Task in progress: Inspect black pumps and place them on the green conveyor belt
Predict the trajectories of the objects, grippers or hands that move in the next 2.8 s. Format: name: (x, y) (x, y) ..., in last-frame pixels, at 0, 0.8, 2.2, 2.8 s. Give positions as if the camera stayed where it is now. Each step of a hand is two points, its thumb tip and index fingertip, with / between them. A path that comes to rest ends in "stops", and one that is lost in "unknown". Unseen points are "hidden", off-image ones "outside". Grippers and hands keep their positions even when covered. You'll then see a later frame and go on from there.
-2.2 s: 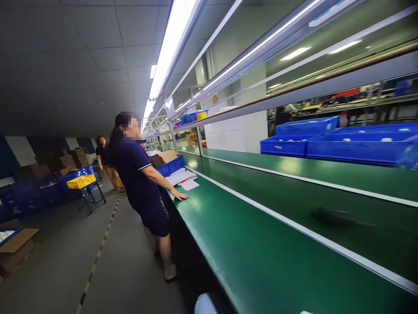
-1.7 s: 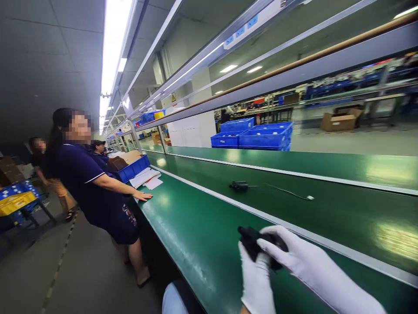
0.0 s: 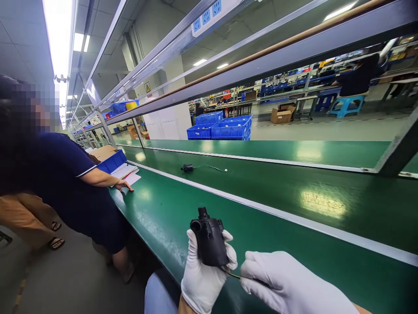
black pump with cable: (210, 240) (216, 248) (227, 255) (229, 255)
left hand: (190, 228)/(217, 225) (220, 266)/(207, 227) (239, 274)/(195, 222) (240, 270)/(196, 220)
right hand: (240, 284)/(251, 292) (253, 259)/(254, 278) (269, 264)/(251, 278) (268, 258)/(256, 276)

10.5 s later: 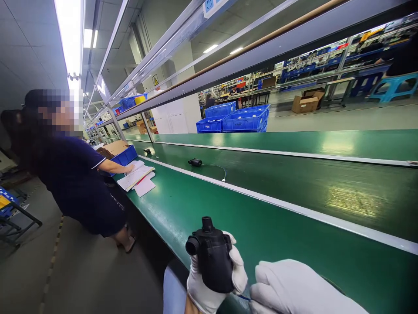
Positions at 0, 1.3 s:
black pump with cable: (213, 256) (238, 262)
left hand: (190, 244)/(223, 239) (252, 278)/(195, 222)

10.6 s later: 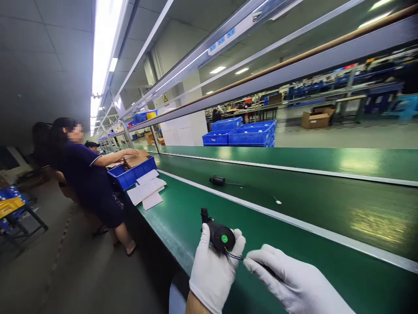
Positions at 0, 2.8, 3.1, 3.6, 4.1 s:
black pump with cable: (219, 235) (245, 263) (244, 263) (244, 260) (243, 259)
left hand: (206, 224)/(220, 224) (269, 294)/(206, 228) (267, 293)/(210, 227) (260, 291)/(206, 226) (255, 289)/(208, 226)
right hand: (247, 263)/(251, 274) (280, 269)/(277, 290) (269, 261)/(274, 287) (273, 261)/(277, 287) (267, 256)/(277, 285)

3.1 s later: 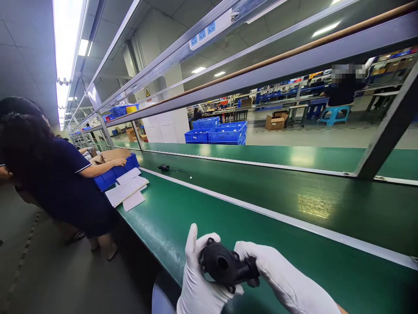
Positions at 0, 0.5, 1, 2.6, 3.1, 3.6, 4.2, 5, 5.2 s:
black pump with cable: (223, 264) (222, 261) (222, 259) outside (386, 207) stops
black pump with cable: hidden hidden hidden hidden outside outside (227, 222) (239, 241) (236, 242)
left hand: (242, 284)/(190, 225) (236, 282)/(187, 225) (231, 280)/(188, 225) unknown
right hand: (244, 254)/(247, 277) (248, 256)/(250, 277) (243, 251)/(250, 275) (381, 222)/(402, 228) outside outside (253, 278)/(237, 243) (277, 294)/(289, 308) (267, 299)/outside

